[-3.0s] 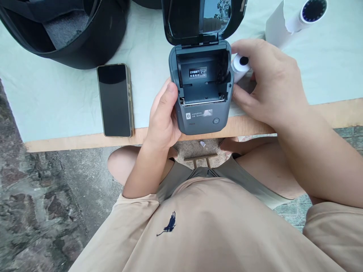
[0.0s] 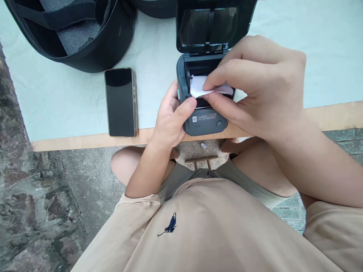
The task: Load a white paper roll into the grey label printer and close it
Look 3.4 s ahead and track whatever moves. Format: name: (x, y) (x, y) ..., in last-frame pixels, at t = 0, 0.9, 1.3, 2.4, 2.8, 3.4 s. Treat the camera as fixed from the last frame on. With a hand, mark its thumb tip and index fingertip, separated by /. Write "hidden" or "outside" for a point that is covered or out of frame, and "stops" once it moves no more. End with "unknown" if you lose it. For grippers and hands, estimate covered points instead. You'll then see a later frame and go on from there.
grey label printer: (205, 95) (199, 88) (199, 89) (207, 92) (201, 89) (203, 95)
white paper roll with wide black core: (207, 85) (202, 91) (202, 92) (209, 95) (206, 115) (203, 127)
left hand: (192, 95)/(197, 78) (194, 107)/(191, 80) (196, 109)/(190, 85) (206, 120)/(196, 77) (203, 113)/(192, 80) (189, 99)/(197, 80)
right hand: (216, 90)/(207, 91) (211, 114)/(206, 84) (212, 116)/(207, 80) unknown

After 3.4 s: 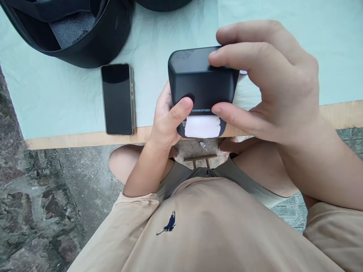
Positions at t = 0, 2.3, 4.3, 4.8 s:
white paper roll with wide black core: (202, 125) (210, 90) (296, 33) (296, 33)
left hand: (188, 95)/(197, 76) (182, 78)/(201, 65) (173, 74)/(203, 70) (170, 82)/(195, 75)

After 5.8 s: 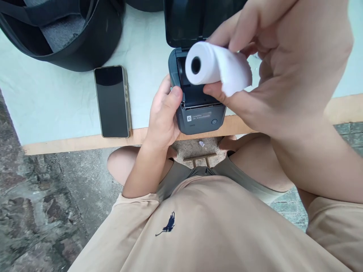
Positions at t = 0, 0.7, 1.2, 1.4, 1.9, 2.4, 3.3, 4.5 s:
grey label printer: (199, 91) (198, 90) (191, 85) (188, 82) (189, 85) (189, 84) (197, 87) (199, 87)
white paper roll with narrow core: hidden (199, 82) (191, 85) (188, 84) (192, 88) (193, 87) (203, 117) (205, 118)
left hand: (175, 78)/(189, 71) (170, 83)/(190, 72) (185, 99)/(182, 76) (187, 104)/(181, 75) (194, 104)/(179, 72) (191, 105)/(178, 72) (196, 111)/(187, 75) (159, 76)/(184, 61)
right hand: (212, 94)/(211, 59) (212, 81)/(197, 84) (202, 92)/(195, 66) (201, 90)/(204, 22) (203, 111)/(199, 28) (202, 104)/(200, 29) (232, 88)/(206, 54) (210, 80)/(201, 39)

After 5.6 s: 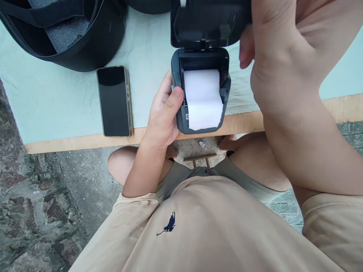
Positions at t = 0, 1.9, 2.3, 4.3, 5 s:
white paper roll with wide black core: (289, 25) (289, 25) (289, 25) hidden (210, 74)
white paper roll with narrow core: (202, 87) (242, 61) (238, 62) stops
left hand: (178, 84)/(191, 62) (168, 80)/(191, 62) (166, 83)/(189, 64) (169, 82)/(190, 62) (170, 83)/(189, 63)

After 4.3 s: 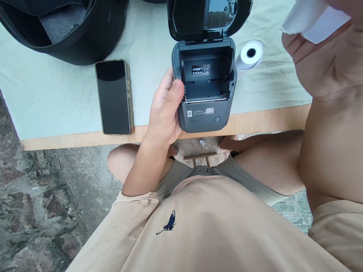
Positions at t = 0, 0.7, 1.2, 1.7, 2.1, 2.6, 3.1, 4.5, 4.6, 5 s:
grey label printer: (204, 85) (203, 85) (205, 86) (200, 82) (193, 77) (191, 74) (190, 74) (203, 84) stops
white paper roll with wide black core: hidden (221, 69) (209, 75) (198, 81) (194, 77) (192, 78) (193, 80) (203, 123) stops
left hand: (174, 77)/(196, 56) (174, 78)/(195, 57) (183, 80)/(199, 66) (170, 79)/(187, 51) (184, 91)/(183, 51) (189, 106)/(178, 57) (190, 101)/(181, 63) (172, 108)/(192, 66) (170, 111)/(193, 70) (180, 96)/(194, 70)

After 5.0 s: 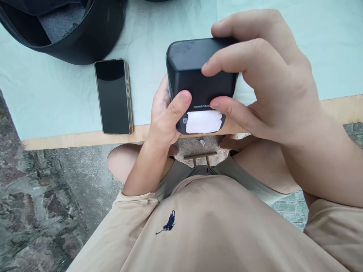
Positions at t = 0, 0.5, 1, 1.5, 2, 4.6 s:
white paper roll with wide black core: (204, 122) (203, 115) (199, 117) (207, 84) (207, 83) (291, 35)
left hand: (178, 94)/(193, 69) (152, 69)/(190, 59) (160, 69)/(189, 69) (182, 77)/(202, 61) (181, 76)/(205, 65) (170, 70)/(195, 54)
right hand: (219, 104)/(204, 70) (220, 95)/(203, 53) (215, 107)/(202, 52) unknown

